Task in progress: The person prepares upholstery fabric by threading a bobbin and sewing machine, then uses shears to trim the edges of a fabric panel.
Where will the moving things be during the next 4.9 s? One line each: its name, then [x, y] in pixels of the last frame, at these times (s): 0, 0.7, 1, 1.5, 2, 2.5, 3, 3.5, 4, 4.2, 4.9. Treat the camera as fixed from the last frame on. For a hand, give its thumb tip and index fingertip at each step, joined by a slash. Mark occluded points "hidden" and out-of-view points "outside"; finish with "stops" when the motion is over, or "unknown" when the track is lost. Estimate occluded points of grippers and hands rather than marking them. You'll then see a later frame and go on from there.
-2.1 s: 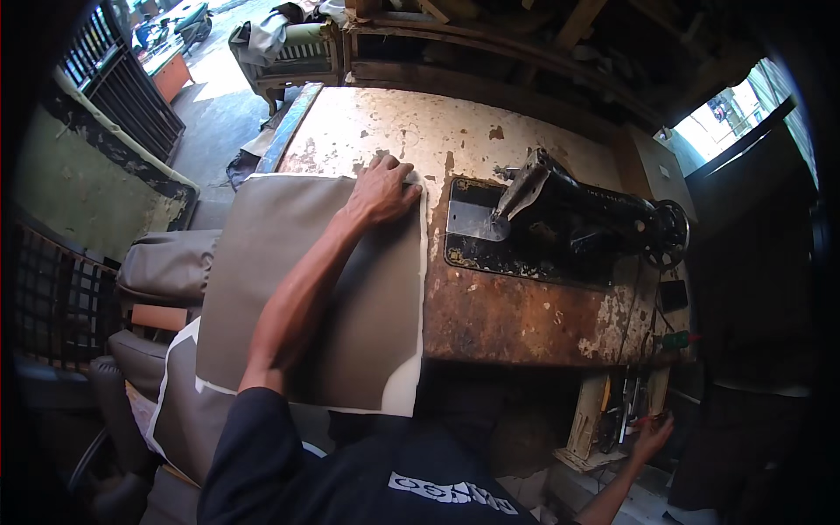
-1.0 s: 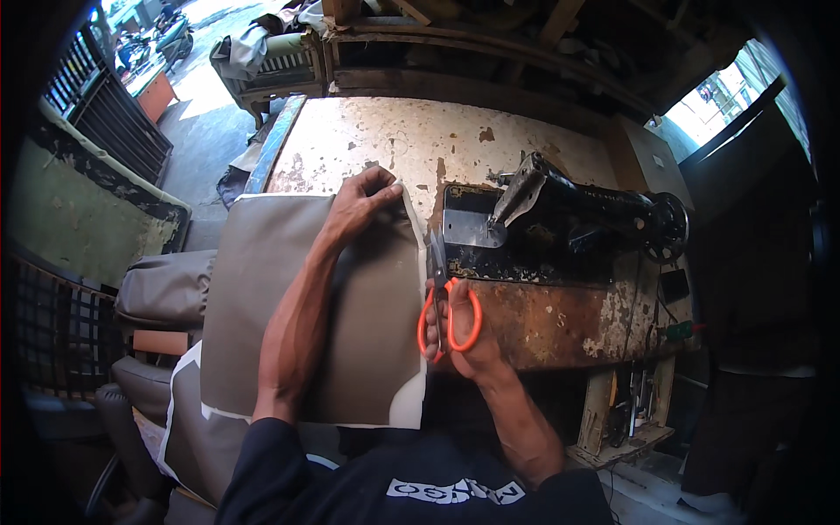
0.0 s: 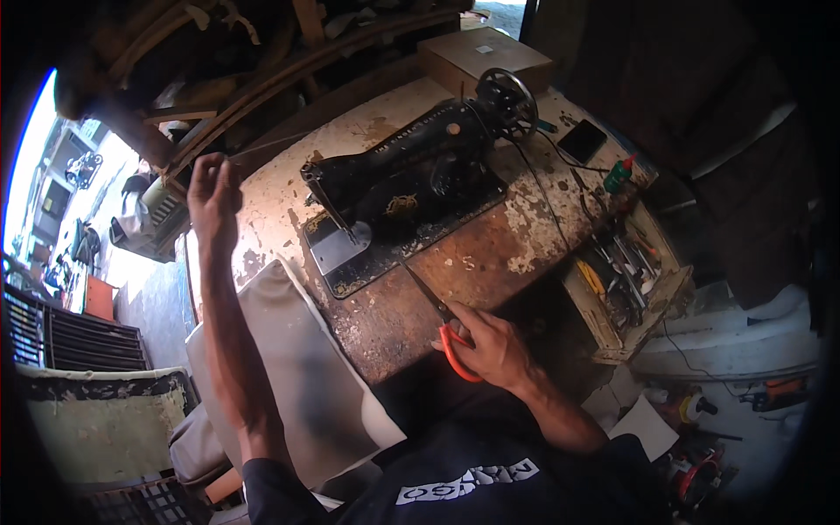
orange-handled shears: [449, 328] [400, 347] [348, 323] [441, 304] stops
left hand: [225, 164]/[227, 162] [237, 292]/[235, 289] [289, 336]/[286, 334] [298, 198]/[295, 182] [321, 175]/[323, 174] [312, 192]/[315, 184] [333, 219]/[339, 205] [333, 230]/[340, 223] [235, 164]/[245, 156] [213, 171]/[231, 156] [237, 176]/[249, 163]
right hand: [446, 341]/[451, 302] [386, 373]/[383, 336] [349, 353]/[332, 317] [498, 195]/[515, 158] [507, 177]/[498, 165] [526, 184]/[519, 169] [538, 189]/[529, 171] [537, 184]/[527, 166] [540, 193]/[542, 172] [463, 293]/[447, 262] [360, 210]/[359, 193]

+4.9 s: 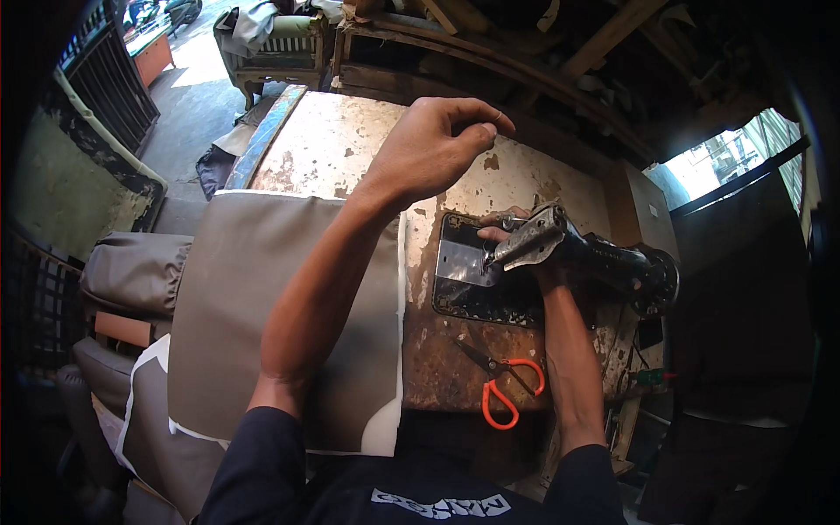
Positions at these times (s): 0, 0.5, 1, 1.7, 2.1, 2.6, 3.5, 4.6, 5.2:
orange-handled shears: [500, 375] [500, 375] [497, 376] [499, 371] [530, 345] [517, 372] stops
left hand: [497, 133]/[503, 131] [504, 139]/[514, 138] [497, 170]/[515, 141] [532, 208]/[523, 196] [517, 213]/[512, 203] [502, 199]/[500, 193] [500, 199]/[497, 193] [512, 189]/[514, 181] [415, 441]/[422, 445]
right hand: [483, 234]/[491, 219] [546, 205]/[541, 199] [513, 385]/[522, 351] [512, 411]/[488, 351] [517, 359]/[512, 322] [502, 389]/[525, 367] [501, 390]/[524, 367] [489, 374]/[485, 373] [471, 401]/[485, 380]

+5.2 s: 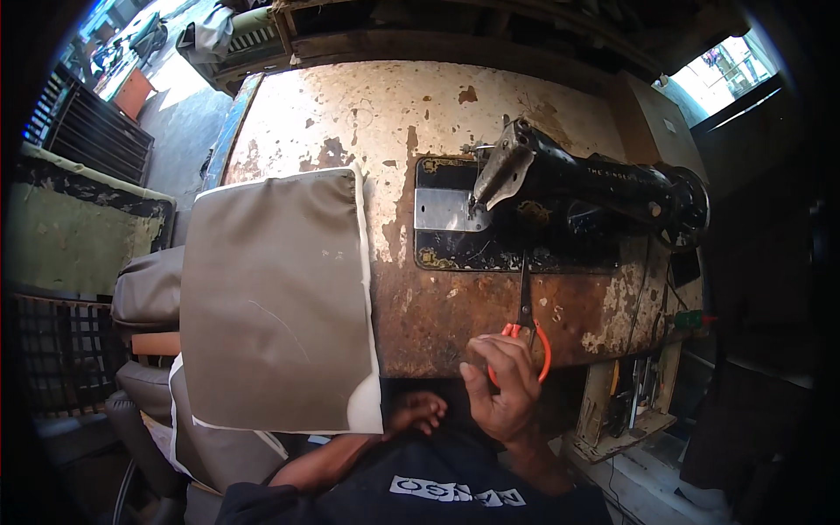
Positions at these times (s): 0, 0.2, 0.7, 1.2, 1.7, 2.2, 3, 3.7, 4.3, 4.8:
metal bobbin case: hidden hidden hidden hidden [258, 321] [315, 294] [339, 298] [373, 321] [361, 305] [351, 306]
left hand: [434, 407]/[444, 410] [391, 330]/[399, 328] [383, 320]/[386, 320] [390, 347]/[389, 345] [244, 337]/[245, 298] [302, 309]/[300, 271] [320, 302]/[322, 274] [376, 343]/[376, 295] [364, 320]/[371, 289] [339, 317]/[351, 284]
right hand: [462, 367]/[473, 342] [328, 437]/[298, 398] [334, 400]/[311, 370] [335, 396]/[314, 364] [352, 398]/[328, 370] [366, 365]/[364, 339] [362, 327]/[367, 319] [395, 298]/[391, 292] [419, 286]/[414, 280] [408, 295]/[408, 289]

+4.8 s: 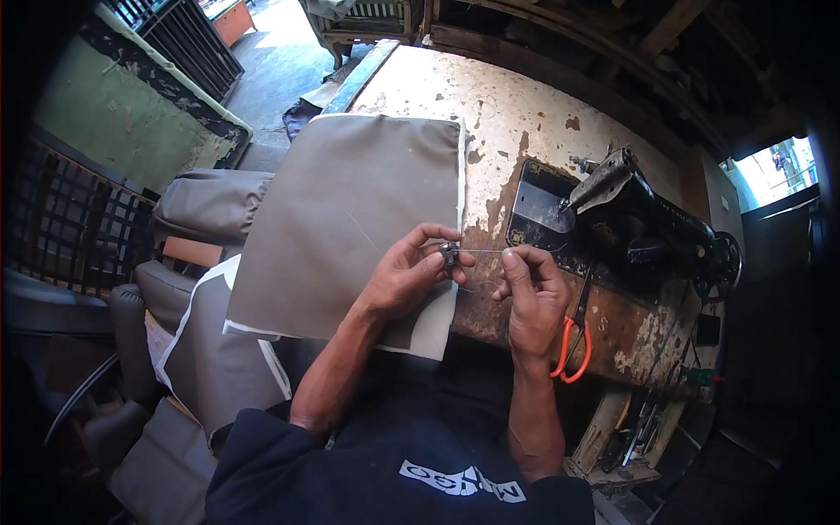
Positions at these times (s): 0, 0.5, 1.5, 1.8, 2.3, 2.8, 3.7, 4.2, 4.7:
metal bobbin case: [450, 253] [448, 247] [439, 237] [426, 240] [427, 246] [429, 232] hidden hidden [414, 256]
left hand: [440, 257]/[454, 237] [430, 240]/[453, 233] [424, 219]/[445, 227] [401, 218]/[434, 235] [403, 232]/[433, 240] [413, 223]/[432, 227] [449, 237]/[447, 234] [434, 220]/[437, 225] [406, 251]/[415, 250]

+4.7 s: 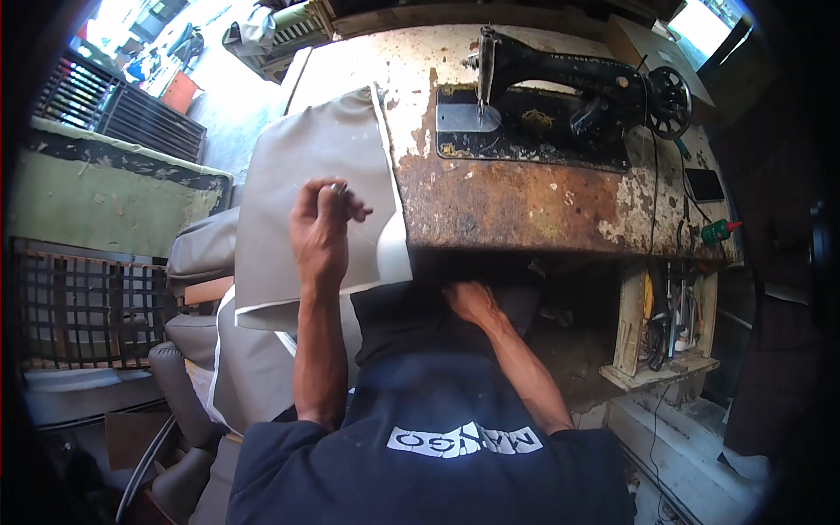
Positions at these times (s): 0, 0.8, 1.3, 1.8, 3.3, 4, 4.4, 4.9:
orange-handled shears: hidden hidden hidden hidden [438, 367] [558, 292] [591, 184] [600, 193]
metal bobbin case: [340, 189] hidden hidden hidden [328, 274] [363, 307] hidden hidden
left hand: [329, 185]/[342, 185] [430, 345]/[427, 351] [381, 342]/[387, 350] [397, 352]/[410, 352] [318, 277]/[339, 258] [362, 319]/[364, 295] [469, 270]/[472, 271] [480, 254]/[482, 258]
right hand: [444, 293]/[447, 288] [454, 323]/[454, 318] [420, 318]/[421, 310] [412, 310]/[413, 303] [449, 384]/[444, 371] [550, 291]/[513, 288] [600, 217]/[612, 200] [622, 222]/[625, 222]

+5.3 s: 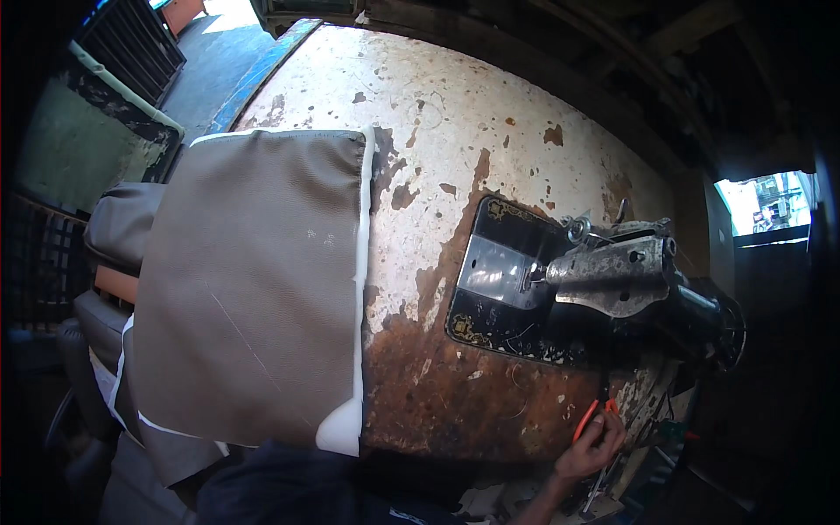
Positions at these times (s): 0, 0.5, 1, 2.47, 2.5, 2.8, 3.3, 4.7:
white sewing machine thread: hidden hidden hidden outside outside outside [517, 294] hidden

